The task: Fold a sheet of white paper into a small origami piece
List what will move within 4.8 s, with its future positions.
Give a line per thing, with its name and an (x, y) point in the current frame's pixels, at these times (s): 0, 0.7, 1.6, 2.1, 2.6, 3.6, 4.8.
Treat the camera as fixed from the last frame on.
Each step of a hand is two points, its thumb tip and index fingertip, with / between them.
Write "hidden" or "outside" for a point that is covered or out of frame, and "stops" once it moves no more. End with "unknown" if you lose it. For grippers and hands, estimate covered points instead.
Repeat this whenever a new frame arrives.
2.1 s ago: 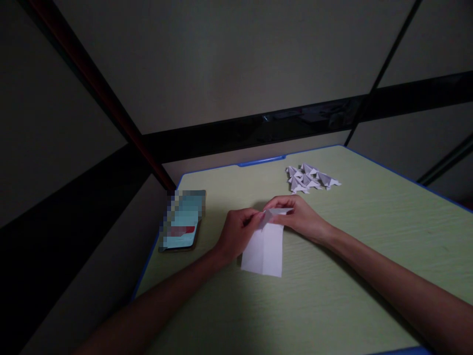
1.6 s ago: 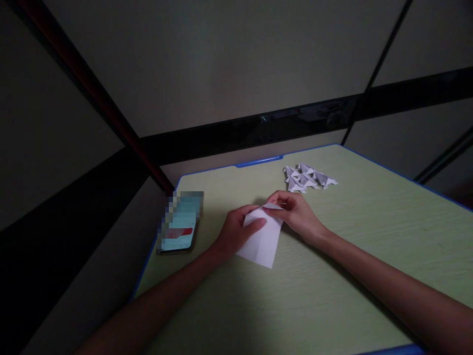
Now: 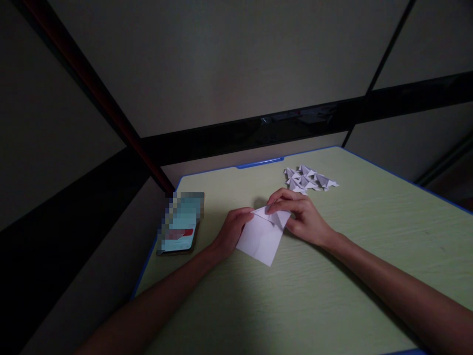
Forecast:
white folded paper sheet: (263, 235) (261, 230) (264, 236) (263, 236) (263, 236) (265, 248) (270, 241)
left hand: (255, 215)/(253, 219) (258, 212)/(256, 225) (261, 215)/(256, 229) (259, 213)/(257, 225) (259, 214)/(256, 225) (266, 224)/(263, 231) (264, 218)/(264, 230)
right hand: (279, 215)/(265, 218) (270, 234)/(257, 207) (266, 207)/(272, 216) (271, 201)/(274, 210) (270, 205)/(271, 212) (262, 215)/(265, 221) (269, 212)/(261, 213)

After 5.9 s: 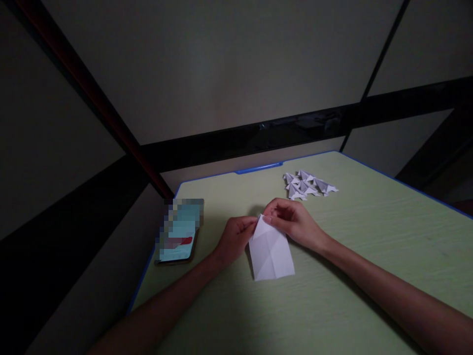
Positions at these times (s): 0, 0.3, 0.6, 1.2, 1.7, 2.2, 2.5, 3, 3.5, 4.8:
white folded paper sheet: (270, 250) (270, 254) (269, 256) (267, 253) (265, 251) (263, 259) (265, 251) (267, 238) (267, 243) (275, 254)
left hand: (264, 222)/(265, 236) (265, 226)/(263, 241) (266, 225)/(263, 240) (264, 225)/(263, 237) (262, 221)/(254, 232) (260, 221)/(251, 236) (262, 222)/(256, 232) (261, 224)/(262, 226) (264, 226)/(264, 232) (266, 232)/(258, 243)
right hand: (263, 218)/(266, 219) (264, 216)/(266, 225) (264, 218)/(266, 226) (262, 224)/(268, 224) (260, 222)/(269, 230) (261, 226)/(268, 234) (263, 218)/(269, 228) (265, 213)/(271, 219) (264, 220)/(269, 224) (261, 226)/(272, 231)

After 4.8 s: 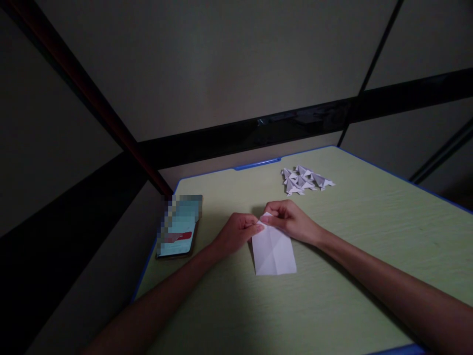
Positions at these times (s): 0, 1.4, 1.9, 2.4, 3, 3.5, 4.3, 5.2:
white folded paper sheet: (273, 248) (262, 209) (262, 216) (260, 215) (258, 220) (256, 221) (257, 214) (261, 208)
left hand: (264, 227)/(256, 237) (252, 208)/(252, 219) (256, 212)/(250, 223) (251, 207)/(249, 219) (246, 207)/(245, 219) (244, 205)/(242, 216) (243, 204)/(243, 218) (254, 211)/(259, 214)
right hand: (259, 220)/(270, 225) (267, 209)/(272, 187) (264, 211)/(268, 207) (263, 212)/(263, 213) (267, 215)/(251, 211) (271, 222)/(250, 216) (265, 214)/(260, 205) (264, 206)/(270, 208)

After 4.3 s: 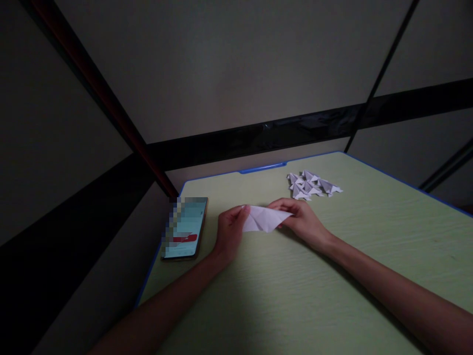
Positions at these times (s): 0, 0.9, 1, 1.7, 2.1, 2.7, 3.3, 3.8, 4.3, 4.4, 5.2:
white folded paper sheet: (263, 219) (268, 213) (268, 214) (264, 216) (261, 223) (264, 213) (268, 220) (273, 232) (269, 226) (270, 227) (274, 226)
left hand: (250, 208)/(249, 222) (260, 215)/(266, 219) (261, 215)/(267, 221) (259, 214)/(261, 226) (259, 215)/(258, 225) (256, 212)/(257, 225) (262, 216)/(262, 227) (268, 225)/(266, 236) (267, 220)/(267, 227) (266, 221)/(267, 230) (263, 222)/(267, 221)
right hand: (272, 219)/(267, 210) (271, 211)/(276, 213) (271, 214)/(276, 216) (268, 217)/(277, 217) (266, 225)/(276, 224) (276, 203)/(277, 209) (274, 217)/(269, 213) (267, 223)/(270, 224) (271, 221)/(268, 213) (274, 222)/(263, 208) (281, 221)/(267, 222)

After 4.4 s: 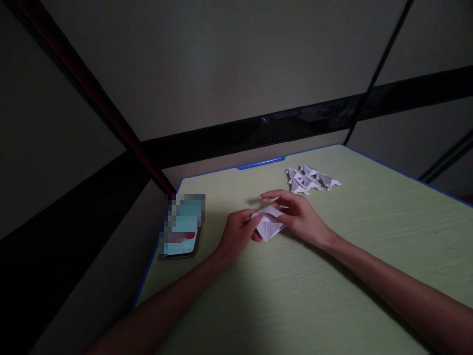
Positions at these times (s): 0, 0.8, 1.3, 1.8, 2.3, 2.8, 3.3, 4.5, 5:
right hand: (272, 217)/(261, 203) (279, 216)/(265, 217) (278, 219)/(261, 209) (263, 215)/(267, 219) (264, 214)/(267, 220) (276, 206)/(273, 210) (268, 217)/(269, 217) (262, 214)/(272, 226) (263, 219)/(271, 227)

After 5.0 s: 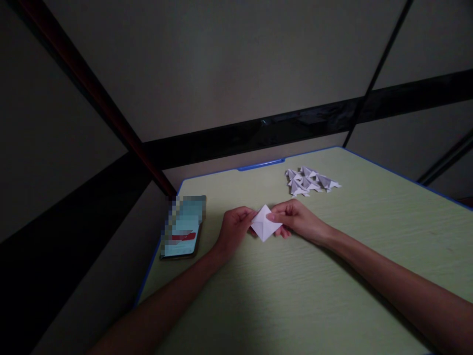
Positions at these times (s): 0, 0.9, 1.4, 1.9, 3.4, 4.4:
left hand: (260, 213)/(260, 222) (262, 215)/(260, 223) (263, 216)/(261, 219) (264, 217)/(263, 218) (270, 221)/(268, 235) (264, 219)/(263, 220)
right hand: (264, 220)/(271, 229) (260, 227)/(266, 225) (263, 224)/(265, 219) (264, 217)/(265, 221) (263, 216)/(265, 220) (259, 229)/(267, 228)

